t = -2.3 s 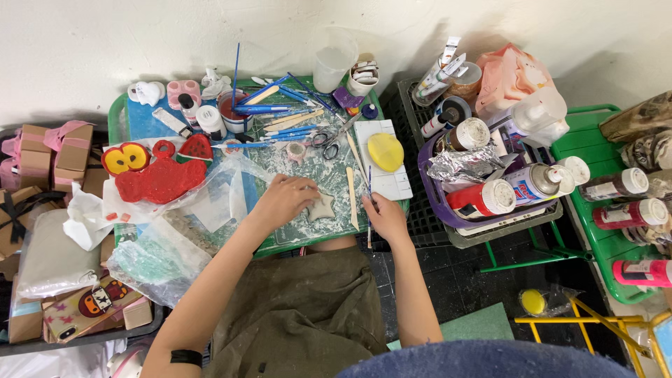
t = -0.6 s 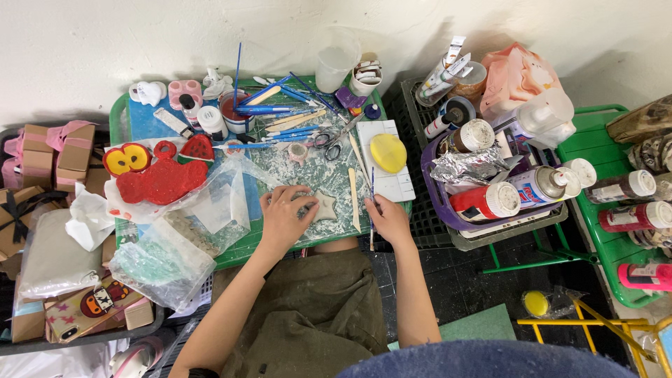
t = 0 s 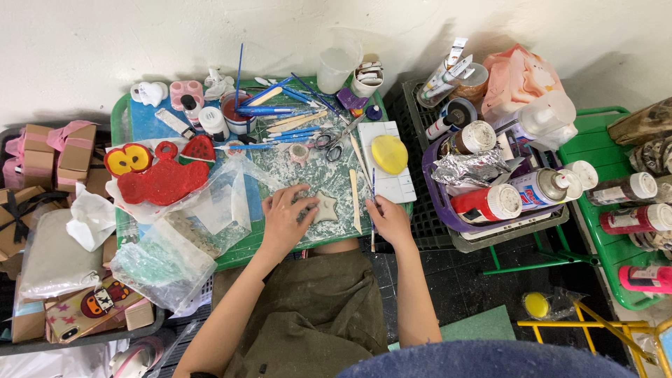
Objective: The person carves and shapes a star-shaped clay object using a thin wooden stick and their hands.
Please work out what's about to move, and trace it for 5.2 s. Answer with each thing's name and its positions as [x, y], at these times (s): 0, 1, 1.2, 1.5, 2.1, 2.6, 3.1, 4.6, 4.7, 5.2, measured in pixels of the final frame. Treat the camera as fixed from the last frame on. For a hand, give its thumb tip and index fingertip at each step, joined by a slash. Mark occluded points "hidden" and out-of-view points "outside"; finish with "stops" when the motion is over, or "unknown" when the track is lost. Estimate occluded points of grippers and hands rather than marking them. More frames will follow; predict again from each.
thin blue-purple paintbrush: [374, 207] [360, 210] [347, 213] [341, 215] [345, 211] [366, 208] [394, 214] [339, 216] stops
left hand: [315, 211]/[315, 204] [309, 214]/[313, 203] [310, 216]/[314, 206] [312, 216]/[314, 207] [309, 221]/[317, 208] [305, 215]/[308, 200] [301, 209]/[300, 201] [313, 221]/[311, 213] stops
right hand: [367, 201]/[373, 213] [355, 210]/[348, 211] [338, 210]/[335, 204] [333, 214]/[333, 207] [339, 210]/[334, 202] [361, 203]/[351, 202] [381, 210]/[388, 218] [338, 217]/[332, 209] [340, 215]/[332, 203] [338, 215]/[332, 203]

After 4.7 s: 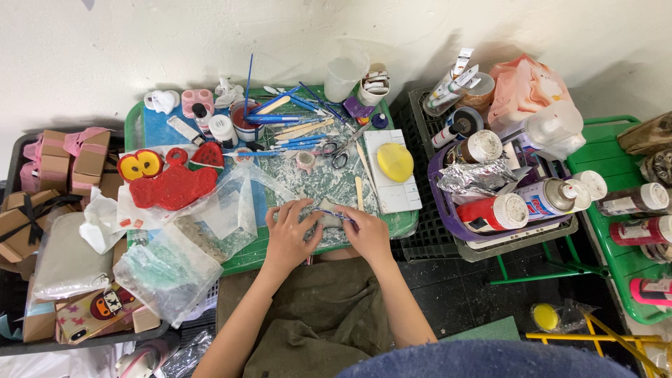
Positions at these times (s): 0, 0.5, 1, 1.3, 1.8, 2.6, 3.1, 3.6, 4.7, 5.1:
thin blue-purple paintbrush: [345, 219] [344, 218] [351, 215] [406, 210] [343, 223] [348, 220] [350, 220] [403, 229] [370, 219] [366, 213]
left hand: [319, 226]/[319, 216] [319, 224]/[318, 213] [319, 224]/[319, 216] [309, 220]/[311, 208] [309, 232]/[312, 212] [327, 243]/[323, 208] [328, 243]/[319, 205] [321, 235]/[310, 204] [315, 231]/[307, 204] [314, 230]/[306, 204]
right hand: [346, 220]/[338, 208] [343, 219]/[337, 208] [349, 218]/[343, 207] [396, 211]/[387, 203] [347, 227]/[336, 211] [350, 223]/[340, 206] [352, 223]/[341, 205] [390, 221]/[371, 224] [357, 215]/[353, 216] [352, 212]/[350, 209]

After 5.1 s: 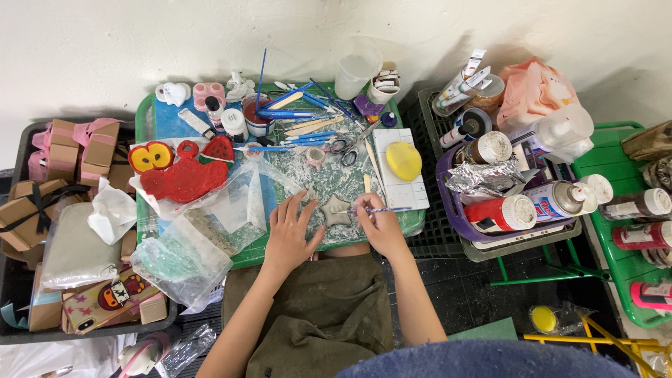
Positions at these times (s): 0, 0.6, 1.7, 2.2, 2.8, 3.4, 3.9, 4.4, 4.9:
thin blue-purple paintbrush: [373, 211] [340, 177] [327, 166] [338, 164] [345, 170] [347, 164] [336, 169] stops
right hand: [359, 210]/[358, 207] [331, 190]/[336, 186] [321, 179]/[325, 176] [327, 175]/[330, 171] [336, 182]/[337, 181] [336, 171]/[337, 171] [327, 182]/[329, 179] [322, 180]/[323, 173] [324, 184]/[327, 181]

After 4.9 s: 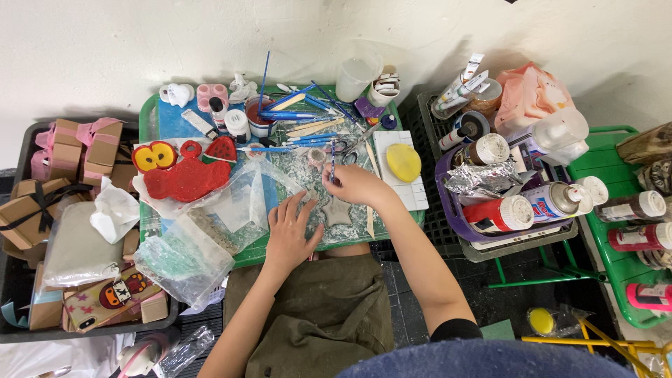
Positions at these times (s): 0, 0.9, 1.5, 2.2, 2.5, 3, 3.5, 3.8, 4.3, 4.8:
thin blue-purple paintbrush: [333, 168] [362, 182] [356, 171] [370, 173] [387, 209] [377, 215] [392, 219] [384, 231] [390, 227] [364, 238]
left hand: [320, 225]/[313, 200] [327, 234]/[327, 214] [329, 235]/[329, 216] [327, 235]/[327, 214] [324, 230]/[320, 208] stops
right hand: [325, 184]/[328, 181] [351, 187]/[352, 188] [345, 182]/[347, 181] [360, 174]/[362, 173] [371, 208]/[371, 206] [364, 212]/[363, 212] [376, 214]/[376, 212] [366, 227]/[366, 222] [376, 224]/[377, 221] [350, 230]/[352, 224]

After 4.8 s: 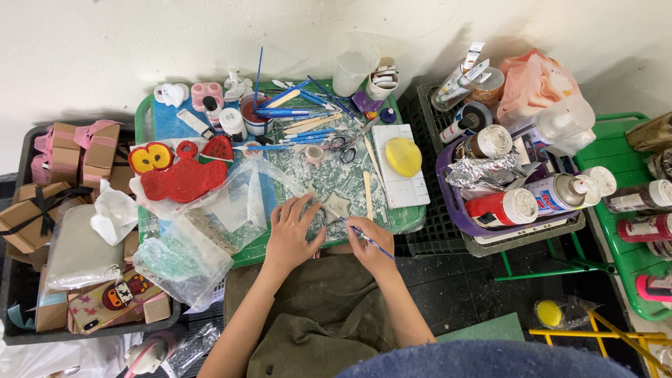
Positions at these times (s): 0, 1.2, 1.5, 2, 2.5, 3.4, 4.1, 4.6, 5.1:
thin blue-purple paintbrush: [362, 235] [377, 231] [371, 235] [375, 228] [370, 229] [372, 224] [378, 237] [381, 235] [384, 234]
right hand: [348, 227]/[350, 221] [358, 222]/[359, 218] [356, 226]/[356, 222] [360, 220]/[360, 217] [353, 219]/[352, 214] [356, 218]/[353, 212] [360, 230]/[358, 226] [366, 229]/[363, 225] [367, 228]/[364, 225]

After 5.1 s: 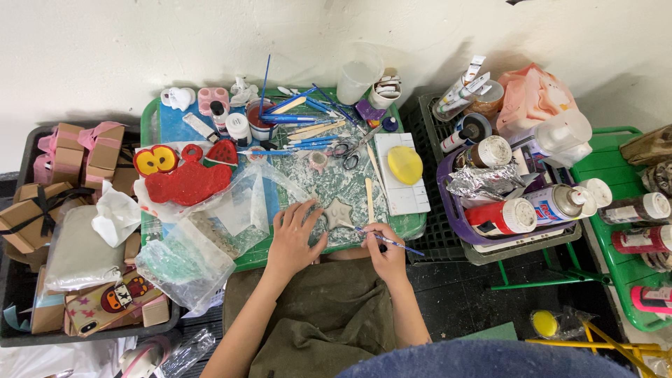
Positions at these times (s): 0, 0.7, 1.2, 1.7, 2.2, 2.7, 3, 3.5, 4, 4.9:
thin blue-purple paintbrush: [385, 239] [378, 238] [398, 235] [401, 232] [384, 251] [382, 239] [397, 242] [403, 247] [362, 246] [359, 248]
right hand: [369, 233]/[366, 230] [361, 234]/[360, 230] [384, 231]/[382, 228] [389, 226]/[387, 224] [371, 241]/[368, 236] [369, 230]/[366, 226] [379, 234]/[376, 230] [386, 239]/[383, 233] [349, 236]/[345, 231] [351, 241]/[346, 234]

